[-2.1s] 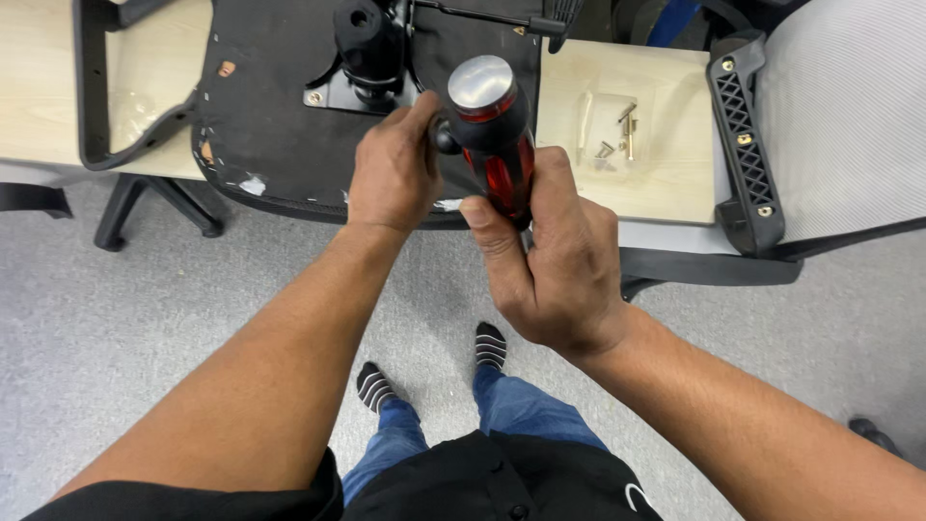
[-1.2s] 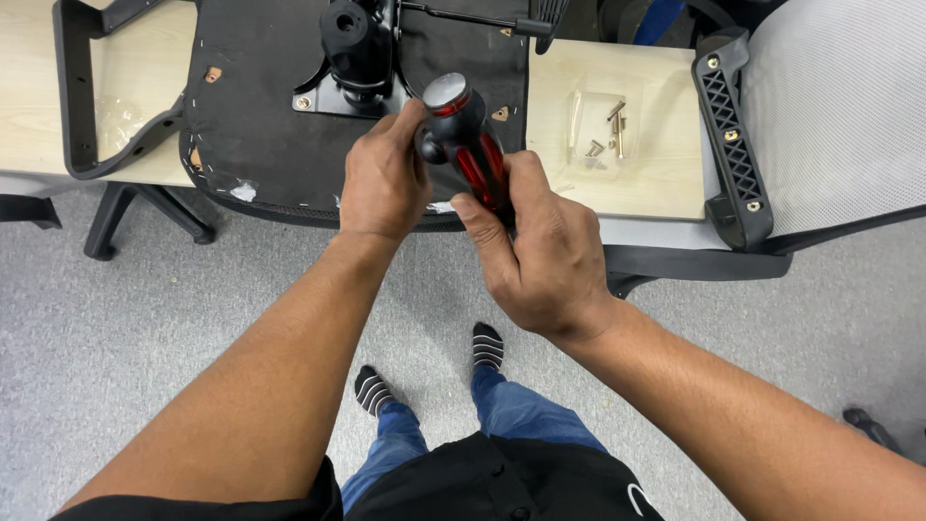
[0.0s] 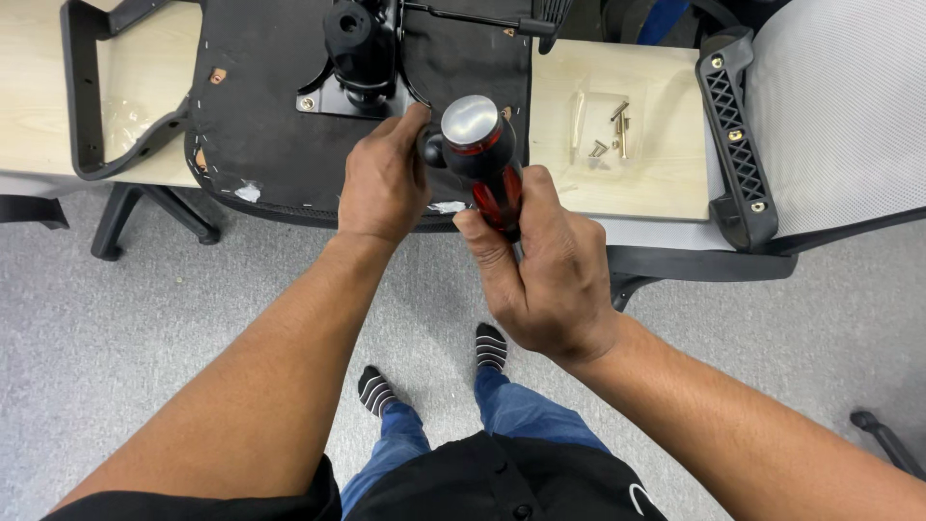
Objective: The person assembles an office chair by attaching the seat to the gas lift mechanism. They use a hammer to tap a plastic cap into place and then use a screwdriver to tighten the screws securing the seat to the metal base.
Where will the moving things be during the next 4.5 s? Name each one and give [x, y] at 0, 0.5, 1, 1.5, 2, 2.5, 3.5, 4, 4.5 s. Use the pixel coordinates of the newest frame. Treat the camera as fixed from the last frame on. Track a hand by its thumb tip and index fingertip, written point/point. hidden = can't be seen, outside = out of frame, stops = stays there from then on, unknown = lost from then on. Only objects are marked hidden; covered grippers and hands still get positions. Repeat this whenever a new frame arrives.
red and black screwdriver: [489, 177] [479, 172] [455, 188] [509, 187] [459, 142] [464, 171] [478, 156] [472, 183] [483, 160]
black-handled screwdriver: [431, 146] [432, 153] [425, 164] [446, 157] [439, 151] [440, 154] [443, 160] stops
right hand: [468, 221]/[495, 211] [462, 215]/[490, 209] [448, 208]/[476, 201] [465, 216]/[493, 196] [454, 189]/[481, 181] [442, 219]/[473, 213] [457, 202]/[483, 196] [447, 214]/[476, 207] [464, 196]/[491, 198]

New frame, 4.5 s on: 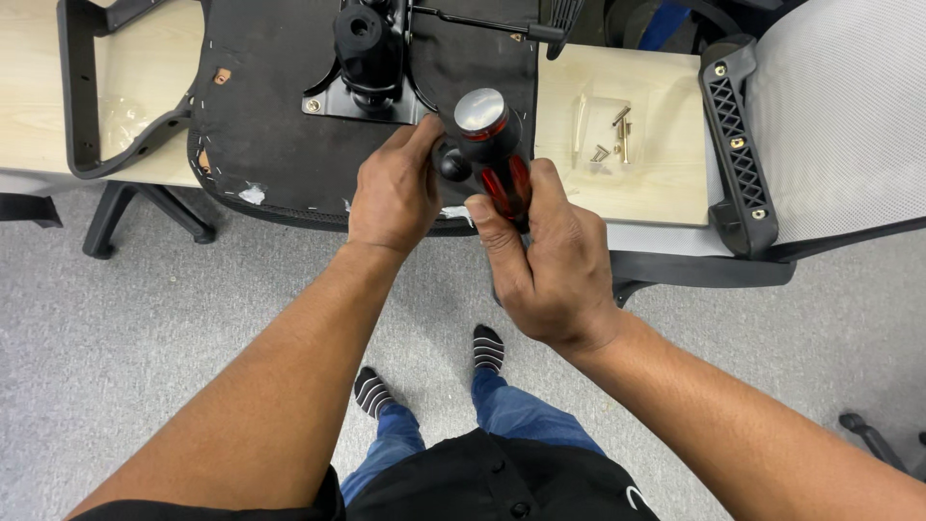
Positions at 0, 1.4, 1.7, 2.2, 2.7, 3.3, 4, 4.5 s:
red and black screwdriver: [498, 166] [485, 165] [666, 103] [477, 154] [468, 151] [469, 150] [463, 153] [447, 177]
black-handled screwdriver: [451, 164] [444, 160] [450, 156] [439, 157] [438, 158] [439, 157] [434, 157] [417, 163]
left hand: [433, 153]/[437, 134] [433, 153]/[440, 129] [433, 153]/[437, 131] [433, 150]/[438, 129] [431, 151]/[442, 105] [431, 152]/[441, 112] [427, 152]/[440, 105] [434, 154]/[439, 115]
right hand: [479, 203]/[505, 204] [466, 204]/[492, 203] [457, 176]/[485, 161] [458, 206]/[487, 200] [451, 202]/[477, 203] [450, 199]/[476, 199] [445, 200]/[476, 206] [433, 191]/[470, 188]

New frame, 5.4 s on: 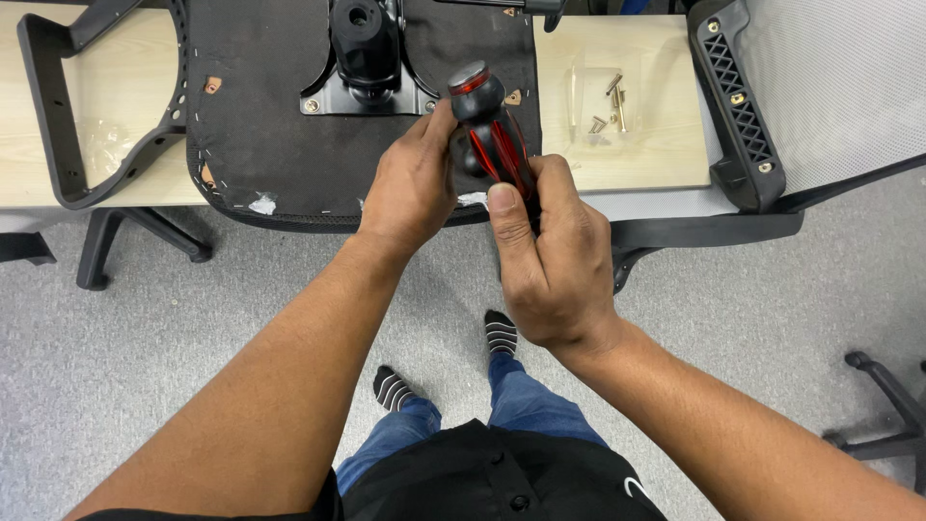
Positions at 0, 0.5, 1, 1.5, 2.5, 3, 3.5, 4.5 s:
red and black screwdriver: [495, 145] [495, 143] [493, 143] [494, 146] [556, 136] [535, 153] [540, 120] [694, 88]
black-handled screwdriver: [469, 156] [463, 146] [461, 144] [460, 148] [469, 144] [469, 147] [467, 139] [469, 131]
left hand: [449, 149]/[459, 112] [444, 146]/[451, 94] [449, 145]/[450, 92] [447, 150]/[454, 95] [444, 139]/[455, 115] [446, 141]/[456, 120] [445, 139]/[453, 120] [458, 125]/[460, 110]
right hand: [498, 190]/[504, 195] [499, 187]/[504, 192] [499, 189]/[503, 195] [497, 189]/[502, 194] [523, 187]/[534, 186] [511, 199]/[526, 202] [513, 180]/[527, 179] [600, 158]/[593, 149]

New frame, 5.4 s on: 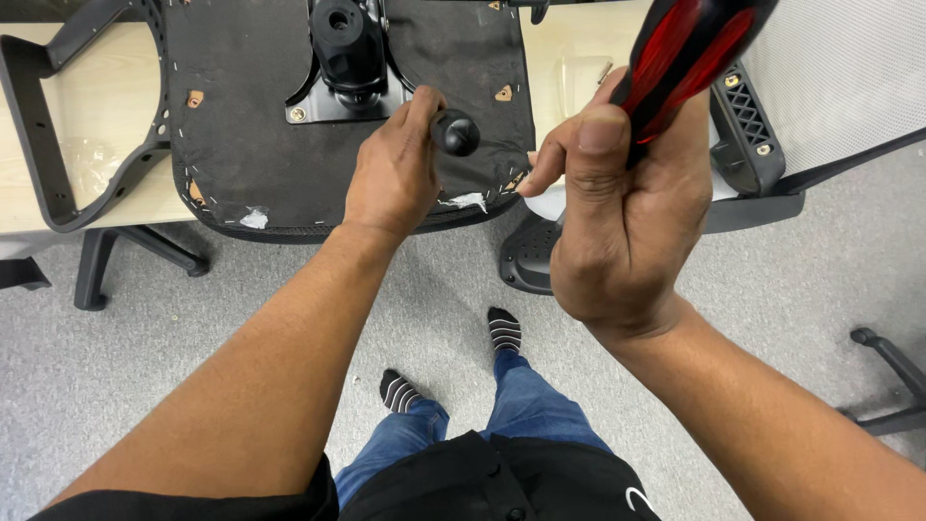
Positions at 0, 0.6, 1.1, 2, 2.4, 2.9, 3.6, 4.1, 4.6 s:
red and black screwdriver: [680, 65] [609, 84] [591, 86] [720, 108] [681, 81] [653, 137] [676, 71] [654, 86] [654, 86]
black-handled screwdriver: [454, 133] [458, 134] [460, 137] [453, 126] [454, 124] [485, 104] [472, 127] [447, 129] [465, 131]
left hand: [436, 129]/[438, 111] [436, 131]/[441, 112] [433, 134]/[439, 112] [436, 134]/[436, 114] [438, 132]/[438, 113] [473, 132]/[457, 115] [474, 145]/[451, 139] [451, 150]/[428, 140] [468, 148]/[445, 137]
right hand: [604, 133]/[585, 124] [558, 144]/[550, 117] [547, 140]/[543, 139] [544, 161]/[541, 147] [599, 137]/[587, 143] [619, 176]/[610, 169] [620, 134]/[623, 114] [623, 126]/[618, 129] [561, 94]/[552, 92]

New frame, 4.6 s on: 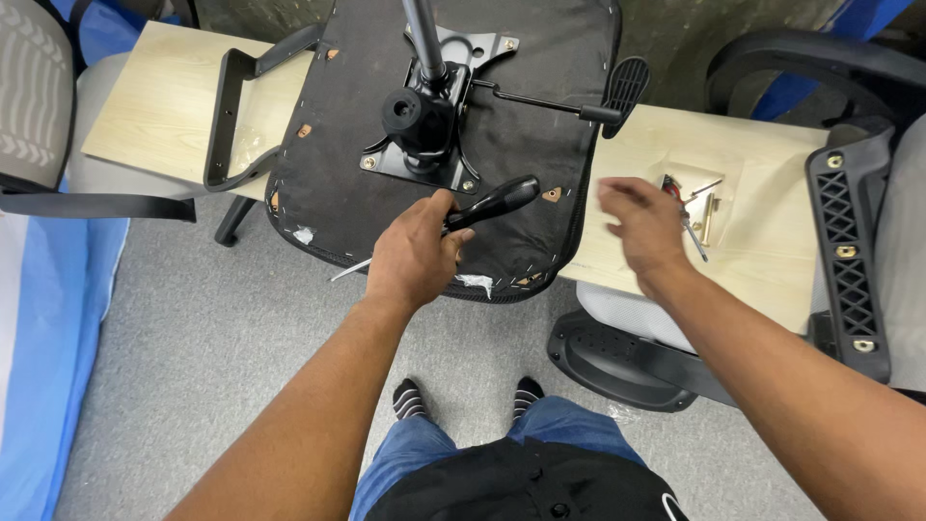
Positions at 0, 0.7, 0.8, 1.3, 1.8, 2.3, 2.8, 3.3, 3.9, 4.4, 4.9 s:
black-handled screwdriver: [470, 214] [510, 163] [508, 159] [465, 101] [451, 128] [454, 141] [441, 162] [436, 164] [439, 166] [446, 162] [454, 160]
left hand: [469, 231]/[449, 215] [93, 87]/[121, 8] [59, 37]/outside outside [239, 43]/[248, 44] [332, 215]/[266, 184] [325, 204]/[328, 219] [324, 204]/[319, 230] [329, 206]/[324, 232] [328, 208]/[319, 236] [333, 212]/[320, 241]
right hand: [601, 192]/[600, 186] [532, 132]/[566, 137] [531, 127]/[568, 129] [471, 78]/[504, 56] [455, 109]/[467, 115] [463, 147]/[478, 138] [483, 163]/[500, 154] [444, 167]/[480, 139] [465, 152]/[484, 157] [457, 177]/[498, 160] [448, 160]/[510, 140]

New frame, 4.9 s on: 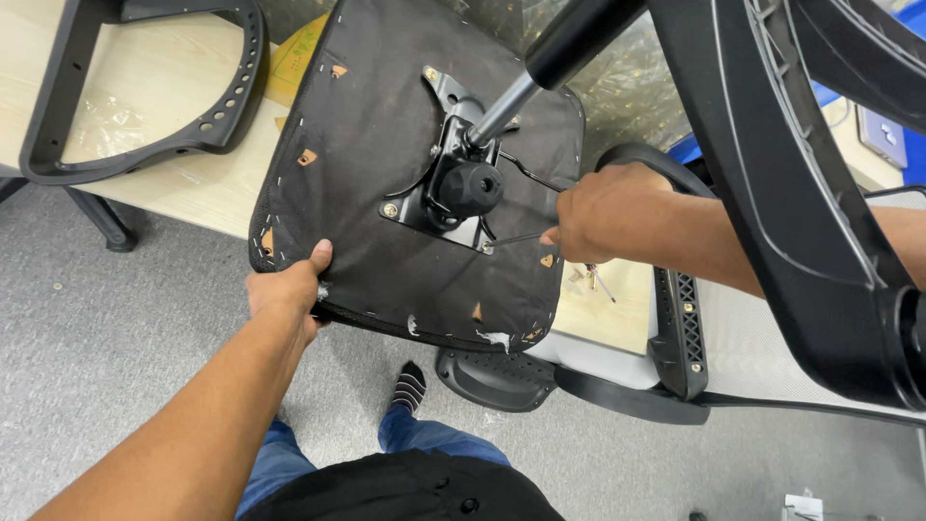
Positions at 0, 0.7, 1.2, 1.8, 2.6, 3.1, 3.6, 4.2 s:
black-handled screwdriver: [538, 237] [528, 246] [521, 252] [529, 249] [549, 235] [538, 239] [554, 241] [537, 239]
black star-shaped chair base with casters: [767, 130] [794, 152] [806, 108] [820, 108] [820, 108] [863, 141] [842, 129] [801, 111]
left hand: [327, 246]/[276, 270] [780, 164]/outside [722, 159]/[711, 4] [310, 238]/[265, 260] [330, 227]/[242, 228] outside outside/[479, 53] outside/[472, 34]
right hand: [546, 241]/[594, 234] [556, 237]/[573, 209] [563, 267]/[579, 257] [568, 255]/[579, 254] [565, 240]/[596, 223] [586, 247]/[598, 251] [569, 259]/[597, 235] [568, 233]/[585, 230]

